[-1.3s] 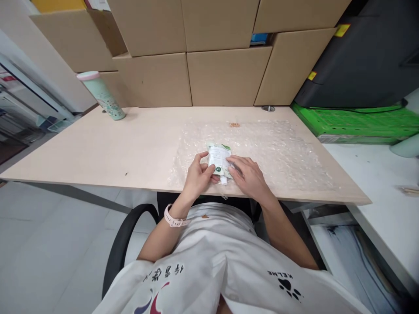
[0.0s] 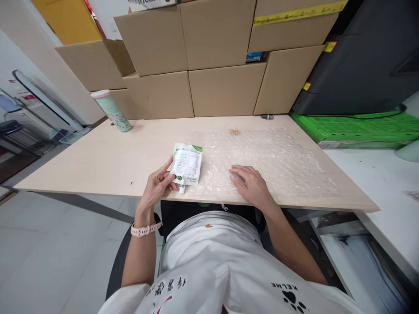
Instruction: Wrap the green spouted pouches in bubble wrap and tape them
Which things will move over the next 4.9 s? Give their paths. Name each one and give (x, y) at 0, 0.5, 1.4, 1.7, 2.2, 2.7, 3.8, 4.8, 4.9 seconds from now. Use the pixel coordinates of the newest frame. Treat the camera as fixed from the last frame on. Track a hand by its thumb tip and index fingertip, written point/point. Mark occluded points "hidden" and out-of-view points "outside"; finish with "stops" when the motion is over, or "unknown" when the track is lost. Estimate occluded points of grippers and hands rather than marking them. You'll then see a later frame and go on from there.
green and white spouted pouch: (187, 165) (191, 168) (188, 165) (186, 162) (189, 167) (191, 166) (193, 159) (218, 159) (218, 158)
left hand: (177, 174)/(172, 158) (181, 174)/(180, 167) (176, 167)/(175, 159) (177, 170)/(179, 164) (176, 173)/(178, 164) (175, 186)/(177, 166) (178, 161)/(184, 150) (206, 168)/(205, 149) (202, 167)/(202, 146)
right hand: (233, 176)/(228, 172) (234, 177)/(228, 173) (188, 185)/(184, 190) (195, 181)/(187, 171) (196, 188)/(188, 170) (197, 183)/(189, 169) (198, 178)/(193, 159) (239, 166)/(232, 167) (238, 167)/(227, 167)

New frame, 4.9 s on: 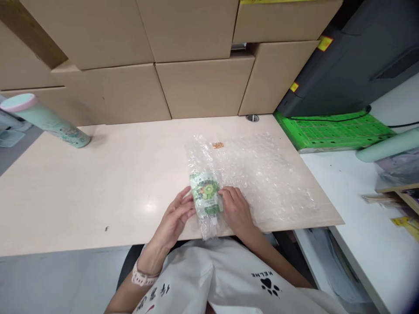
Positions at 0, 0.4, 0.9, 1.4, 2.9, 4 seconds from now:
green and white spouted pouch: (207, 194) (214, 189) (218, 182) (210, 181) (233, 186) (207, 196)
clear bubble wrap sheet: (245, 182) (242, 181) (241, 179) (230, 178) (232, 177) (211, 194)
left hand: (189, 204)/(187, 181) (217, 220)/(219, 193) (226, 218)/(234, 197) (207, 200)/(203, 178) (236, 193)/(241, 186) (194, 177)/(208, 165)
right hand: (227, 197)/(216, 195) (209, 203)/(200, 197) (239, 200)/(229, 193) (221, 201)/(214, 190) (242, 182)/(246, 171) (217, 202)/(207, 191)

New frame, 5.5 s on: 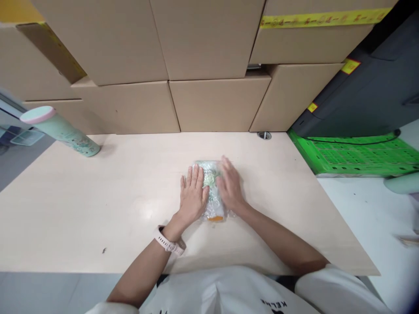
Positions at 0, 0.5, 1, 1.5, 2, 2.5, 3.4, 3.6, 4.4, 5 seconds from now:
green and white spouted pouch: (211, 181) (199, 183) (202, 189) (189, 175) (183, 178) (193, 188) (191, 189) (191, 189) (185, 192) (202, 195)
clear bubble wrap sheet: (213, 189) (211, 190) (221, 187) (226, 177) (234, 179) (249, 182) (249, 185) (248, 185) (244, 185) (241, 187)
left hand: (204, 186)/(202, 169) (191, 179)/(186, 165) (203, 192)/(196, 178) (180, 188)/(175, 168) (191, 192)/(190, 179) (174, 191)/(173, 173) (176, 190)/(179, 191) (178, 189)/(180, 193) (176, 189)/(171, 181) (222, 201)/(230, 197)
right hand: (218, 178)/(215, 163) (212, 173)/(208, 179) (243, 162)/(237, 164) (260, 173)/(254, 176) (278, 175)/(273, 175) (319, 169)/(319, 159) (196, 206)/(194, 205) (197, 207)/(195, 209) (194, 211)/(189, 205) (226, 183)/(223, 188)

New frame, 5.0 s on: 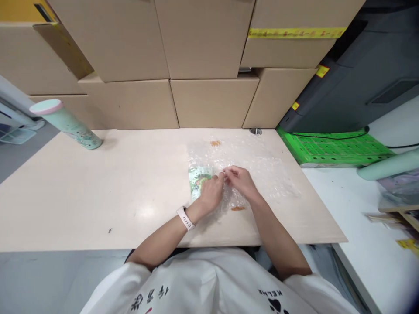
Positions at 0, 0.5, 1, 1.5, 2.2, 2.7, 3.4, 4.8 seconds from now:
green and white spouted pouch: (200, 181) (201, 180) (202, 179) (212, 179) (211, 181) (212, 176) (214, 187) (215, 192)
clear bubble wrap sheet: (236, 174) (236, 175) (235, 176) (234, 171) (231, 176) (217, 172) (221, 179) (215, 169)
left hand: (219, 185)/(225, 181) (212, 191)/(219, 190) (204, 192)/(195, 173) (223, 199)/(230, 186) (201, 183)/(198, 175) (225, 201)/(232, 183) (216, 210)/(231, 214) (205, 169)/(199, 145)
right hand: (222, 170)/(219, 175) (214, 180)/(209, 179) (208, 187)/(203, 189) (228, 185)/(228, 194) (219, 183)/(214, 180) (221, 191)/(216, 193) (227, 177)/(233, 183) (221, 195)/(217, 185)

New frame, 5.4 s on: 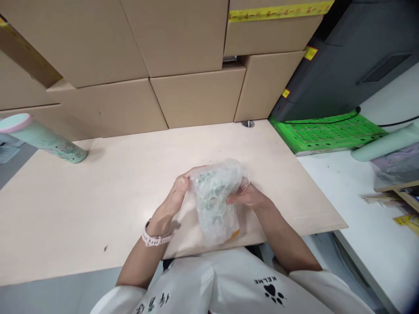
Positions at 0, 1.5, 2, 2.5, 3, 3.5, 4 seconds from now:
green and white spouted pouch: (215, 197) (210, 175) (195, 184) (195, 179) (198, 193) (195, 183) (193, 181)
clear bubble wrap sheet: (218, 201) (215, 181) (202, 174) (217, 172) (201, 182) (237, 164) (227, 167)
left hand: (213, 181)/(210, 164) (217, 187)/(206, 164) (173, 164)/(170, 156) (209, 193)/(205, 175) (212, 193)/(198, 165) (186, 180)/(174, 162) (195, 179)/(191, 170)
right hand: (223, 186)/(219, 174) (224, 171)/(228, 176) (228, 154)/(223, 159) (248, 158)/(242, 156) (216, 180)/(210, 182) (293, 149)/(288, 150) (228, 172)/(223, 172)

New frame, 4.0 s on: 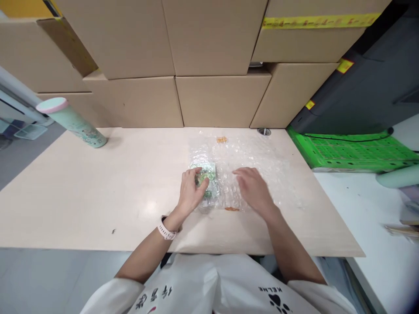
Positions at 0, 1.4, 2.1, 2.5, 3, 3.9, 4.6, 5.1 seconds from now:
green and white spouted pouch: (204, 180) (207, 178) (204, 162) (183, 185) (182, 185) (212, 182) (212, 183) (206, 181)
clear bubble wrap sheet: (241, 171) (242, 173) (232, 176) (232, 176) (233, 175) (247, 172) (247, 174) (244, 175)
left hand: (205, 178)/(203, 169) (186, 188)/(186, 176) (202, 215)/(202, 200) (169, 201)/(168, 196) (174, 195)/(168, 188) (222, 198)/(229, 190) (205, 184)/(199, 171) (203, 185)/(199, 172)
right hand: (240, 176)/(234, 175) (219, 191)/(215, 175) (214, 174)/(210, 164) (186, 212)/(187, 191) (183, 212)/(183, 193) (235, 181)/(228, 182) (228, 182)/(222, 179) (219, 176)/(216, 170)

